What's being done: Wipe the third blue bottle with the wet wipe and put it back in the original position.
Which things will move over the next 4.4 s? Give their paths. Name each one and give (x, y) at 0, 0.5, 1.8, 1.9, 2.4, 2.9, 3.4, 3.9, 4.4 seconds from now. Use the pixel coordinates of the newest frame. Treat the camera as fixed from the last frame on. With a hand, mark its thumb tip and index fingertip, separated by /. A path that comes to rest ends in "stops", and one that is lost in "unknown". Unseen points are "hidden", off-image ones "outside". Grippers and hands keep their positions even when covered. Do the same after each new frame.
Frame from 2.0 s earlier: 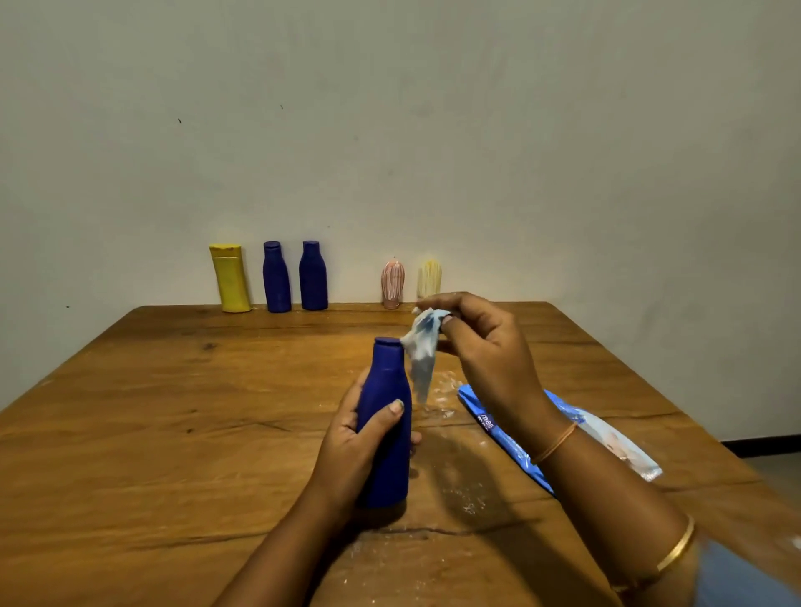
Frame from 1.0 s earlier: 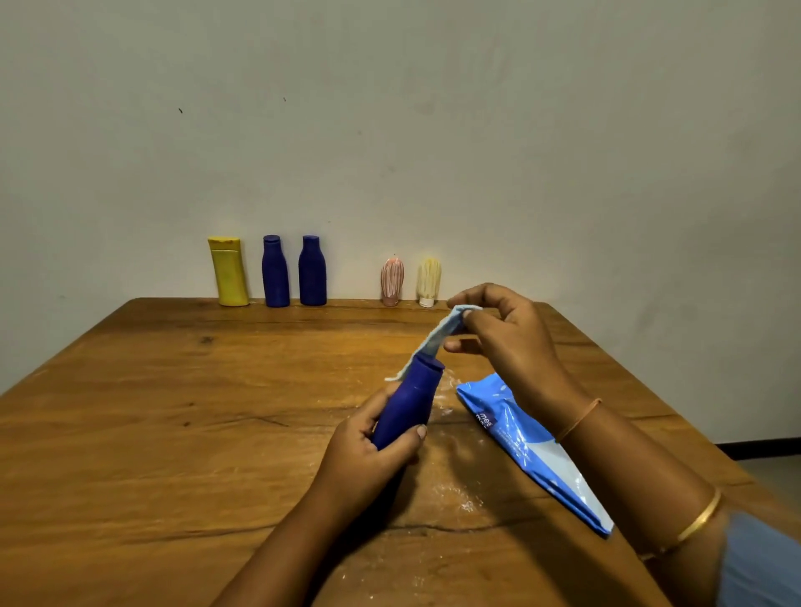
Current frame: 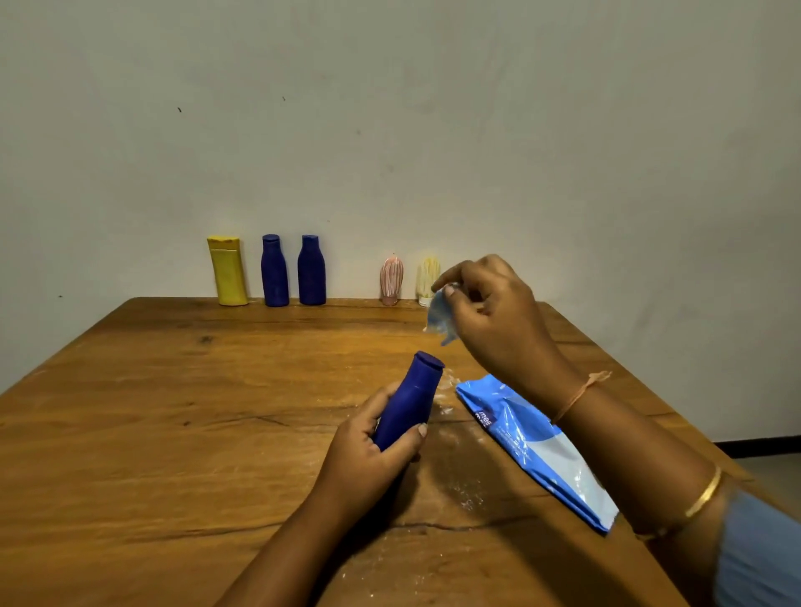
dark blue bottle: (404, 412) (401, 414) (394, 433) (388, 434) (371, 394) (338, 339) (345, 284) (357, 276) (357, 276)
white wet wipe: (439, 315) (418, 369) (390, 402) (387, 420) (422, 354) (409, 381) (404, 355) stops
left hand: (430, 429)/(428, 380) (429, 430)/(425, 384) (397, 434)/(396, 373) (413, 433)/(399, 370) (399, 414)/(375, 369) (350, 340)/(303, 289) (349, 271)/(340, 232) (352, 258)/(361, 232) (354, 259)/(362, 232)
right hand: (450, 283)/(435, 287) (424, 348)/(403, 322) (396, 399)/(396, 398) (403, 408)/(389, 379) (431, 338)/(410, 349) (416, 374)/(403, 369) (415, 348)/(404, 347) (412, 350)/(402, 356) (411, 349)/(401, 353)

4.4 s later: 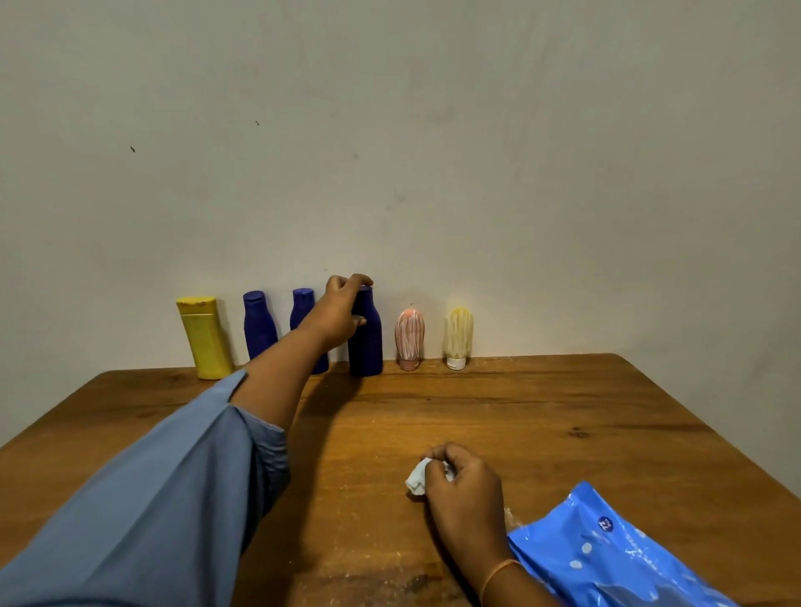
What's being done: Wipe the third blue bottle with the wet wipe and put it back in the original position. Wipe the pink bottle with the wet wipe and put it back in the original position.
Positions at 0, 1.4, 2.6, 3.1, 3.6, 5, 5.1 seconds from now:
white wet wipe: (419, 477) (420, 474) outside outside outside outside outside
small pink bottle: (409, 338) (408, 342) outside outside outside outside outside
left hand: (359, 316)/(368, 280) (404, 331)/(400, 307) outside outside outside outside outside
right hand: (434, 458)/(419, 468) (433, 460)/(420, 471) outside outside/(442, 546) outside outside outside/(377, 590)

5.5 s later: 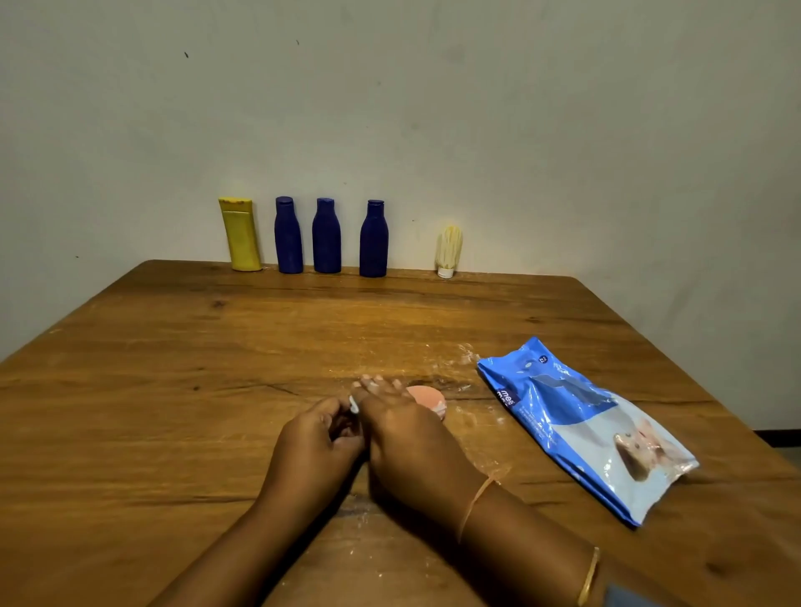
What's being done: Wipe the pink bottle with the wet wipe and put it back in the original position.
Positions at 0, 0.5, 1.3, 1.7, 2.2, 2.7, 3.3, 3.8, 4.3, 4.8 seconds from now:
white wet wipe: (354, 404) (354, 414) (415, 396) (366, 409) (400, 391) (403, 389) (429, 387) (394, 391) (396, 398) (437, 388)
small pink bottle: (423, 399) (420, 400) (393, 411) (421, 402) (422, 400) (382, 413) (398, 408) (380, 409) (415, 403) (398, 408)
left hand: (367, 438)/(377, 405) (365, 436)/(377, 408) (384, 429)/(378, 405) (376, 427)/(375, 405) (384, 428)/(379, 397) (381, 434)/(383, 403) (386, 433)/(377, 405) (384, 428)/(373, 404) (375, 427)/(375, 406) (389, 430)/(378, 405)
right hand: (365, 415)/(348, 365) (367, 425)/(342, 372) (429, 404)/(407, 365) (385, 430)/(360, 381) (390, 431)/(372, 377) (403, 415)/(384, 371) (434, 405)/(419, 369) (403, 456)/(388, 405) (388, 450)/(372, 409) (446, 404)/(428, 386)

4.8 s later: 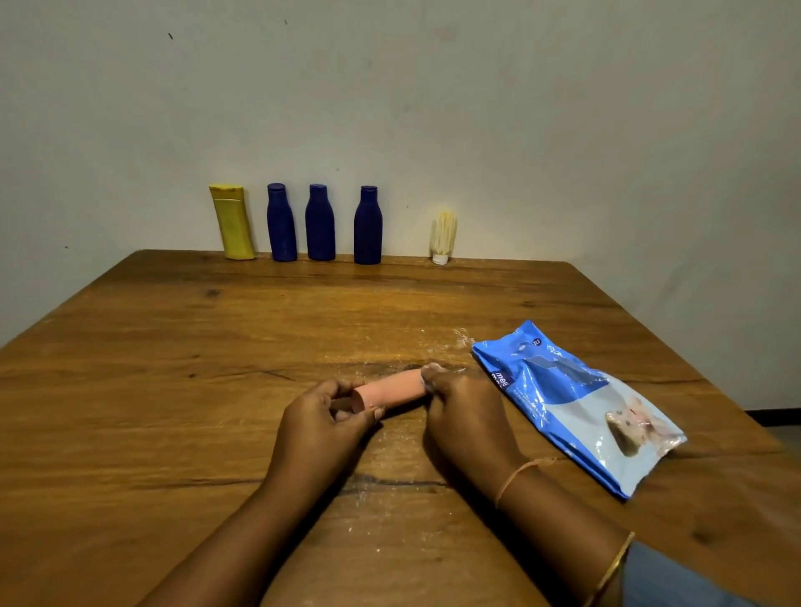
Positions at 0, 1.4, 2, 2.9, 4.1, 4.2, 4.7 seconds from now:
white wet wipe: (432, 370) (420, 354) (407, 364) (393, 363) (411, 362) (389, 361) (393, 355)
small pink bottle: (393, 390) (385, 379) (382, 381) (368, 383) (375, 379) (365, 377) (362, 381)
left hand: (384, 412)/(373, 388) (370, 408)/(367, 371) (366, 404)/(363, 373) (362, 406)/(363, 375) (359, 387)/(356, 370) (358, 383)/(360, 379) (355, 375)/(364, 387)
right hand: (440, 386)/(422, 370) (417, 358)/(404, 354) (426, 376)/(405, 355) (393, 395)/(372, 357) (404, 388)/(391, 347) (378, 411)/(364, 367) (381, 401)/(366, 360)

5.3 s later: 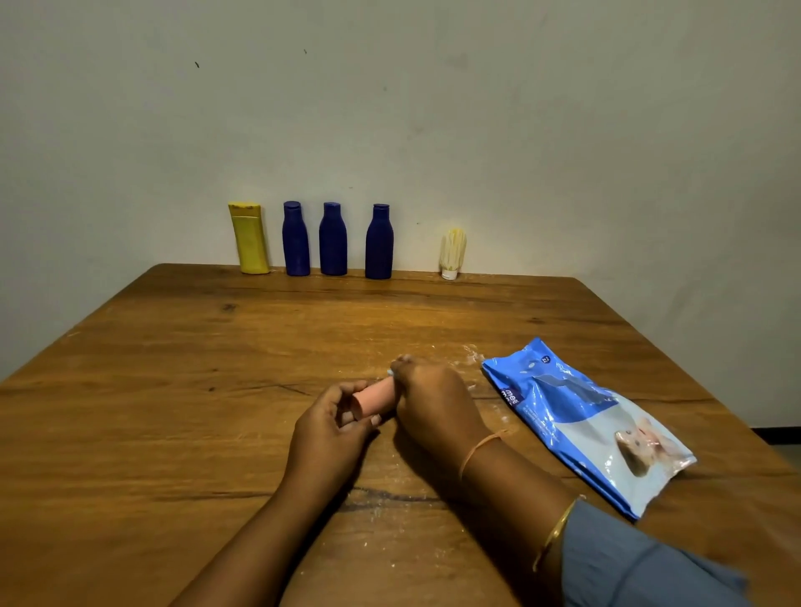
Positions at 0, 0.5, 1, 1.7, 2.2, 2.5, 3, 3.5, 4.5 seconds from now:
white wet wipe: (392, 372) (419, 369) (418, 369) (403, 373) (397, 349) (378, 355) (373, 337) (363, 337) (368, 363)
small pink bottle: (377, 397) (389, 392) (390, 393) (381, 396) (381, 370) (367, 342) (368, 331) (360, 359) (329, 361)
left hand: (382, 423)/(377, 386) (382, 419)/(379, 385) (381, 419)/(379, 388) (372, 409)/(374, 381) (390, 383)/(391, 369) (359, 356)/(379, 350) (358, 350)/(397, 350) (349, 341)/(399, 345) (342, 353)/(339, 351)
right hand: (398, 385)/(388, 361) (433, 377)/(417, 361) (433, 377)/(414, 359) (411, 375)/(399, 351) (411, 365)/(397, 332) (371, 404)/(357, 356) (366, 382)/(353, 343) (377, 350)/(365, 307) (361, 432)/(353, 382)

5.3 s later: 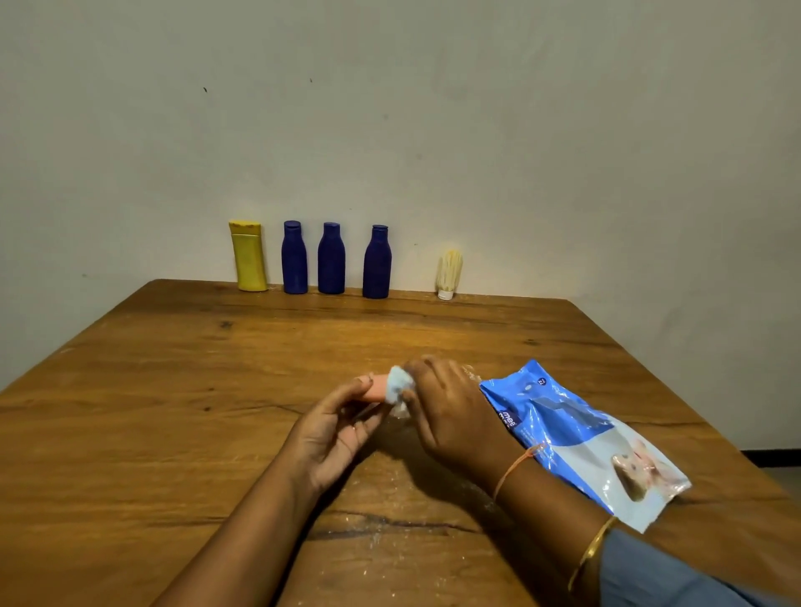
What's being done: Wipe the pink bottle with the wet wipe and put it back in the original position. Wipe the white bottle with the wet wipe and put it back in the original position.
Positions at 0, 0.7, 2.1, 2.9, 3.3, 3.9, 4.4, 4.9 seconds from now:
white wet wipe: (398, 386) (413, 372) (410, 374) (469, 316) (475, 349) stops
small pink bottle: (376, 388) (389, 400) (399, 410) (394, 318) (418, 267) (424, 266) (427, 271) (425, 289)
left hand: (372, 386)/(383, 377) (371, 403)/(374, 388) (432, 428)/(399, 366) (392, 309)/(357, 292) (419, 266)/(408, 237) (418, 260)/(423, 243) (418, 267)/(428, 244) (452, 257)/(454, 227)
right hand: (401, 380)/(402, 372) (418, 375)/(406, 386) (422, 374)/(416, 402) (479, 306)/(470, 330) (477, 348)/(479, 356) (473, 343)/(477, 348) stops

